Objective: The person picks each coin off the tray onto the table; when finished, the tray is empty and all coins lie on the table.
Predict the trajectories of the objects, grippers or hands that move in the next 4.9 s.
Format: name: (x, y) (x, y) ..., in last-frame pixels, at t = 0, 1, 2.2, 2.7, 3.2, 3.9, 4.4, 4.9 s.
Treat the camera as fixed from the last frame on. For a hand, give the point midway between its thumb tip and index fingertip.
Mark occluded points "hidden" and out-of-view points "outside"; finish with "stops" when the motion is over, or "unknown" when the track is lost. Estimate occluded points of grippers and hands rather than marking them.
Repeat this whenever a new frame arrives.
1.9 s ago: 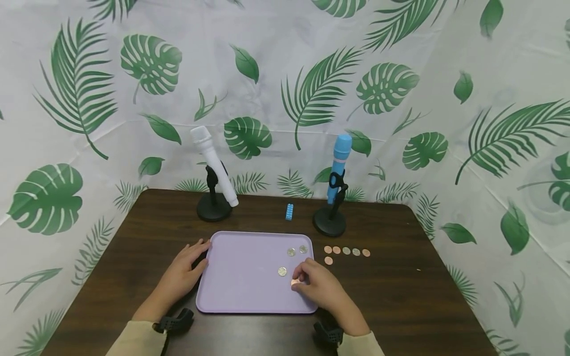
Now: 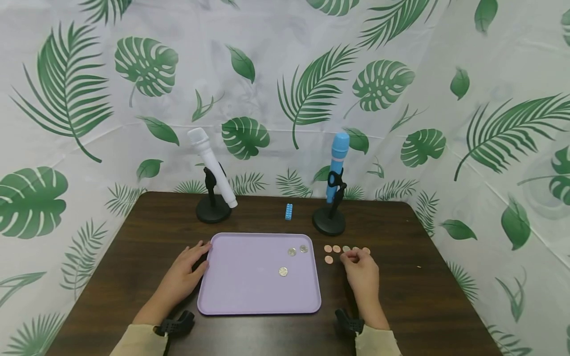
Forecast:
silver coin: (283, 271) (283, 271) (283, 271) (283, 271) (283, 271) (284, 279) stops
right hand: (347, 256) (345, 260) (344, 261) (345, 256) (299, 266) (290, 279) (287, 280) (290, 284)

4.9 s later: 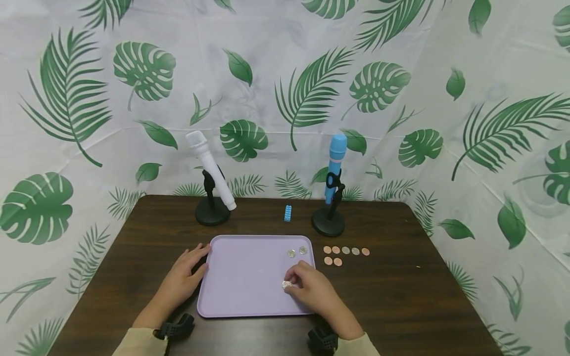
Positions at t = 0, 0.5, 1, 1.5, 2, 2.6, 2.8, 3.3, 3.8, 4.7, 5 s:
silver coin: (286, 285) (302, 265) (329, 260) (356, 255) (348, 262) stops
right hand: (289, 286) (301, 267) (343, 250) (359, 254) (355, 263) (355, 264) (355, 264) (355, 264) (360, 259) (306, 258) (304, 261)

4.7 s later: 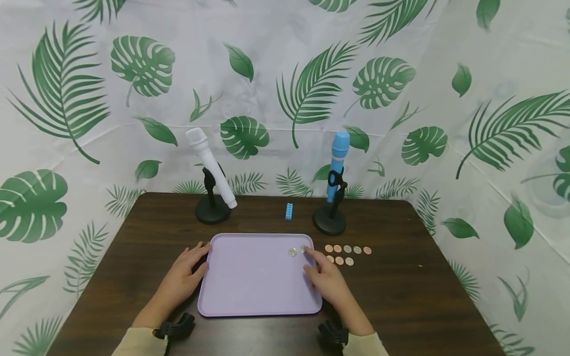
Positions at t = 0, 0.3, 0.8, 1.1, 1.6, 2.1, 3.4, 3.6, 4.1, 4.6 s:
silver coin: (304, 248) (303, 251) (298, 268) (297, 273) (298, 279) hidden (363, 257) (361, 259) stops
right hand: (307, 257) (305, 260) (303, 267) (301, 274) (299, 278) (303, 275) (368, 257) (367, 257) stops

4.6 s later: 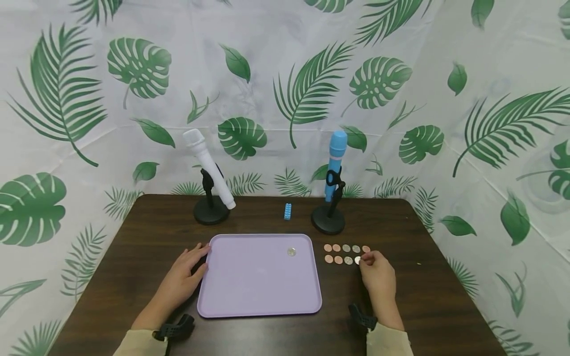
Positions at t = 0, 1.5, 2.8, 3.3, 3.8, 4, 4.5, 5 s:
silver coin: (291, 252) (291, 252) (291, 253) (287, 269) (289, 276) (289, 279) (317, 268) (343, 258)
right hand: (366, 260) (376, 254) (293, 266) (292, 272) (292, 278) (292, 280) (294, 275) (327, 252)

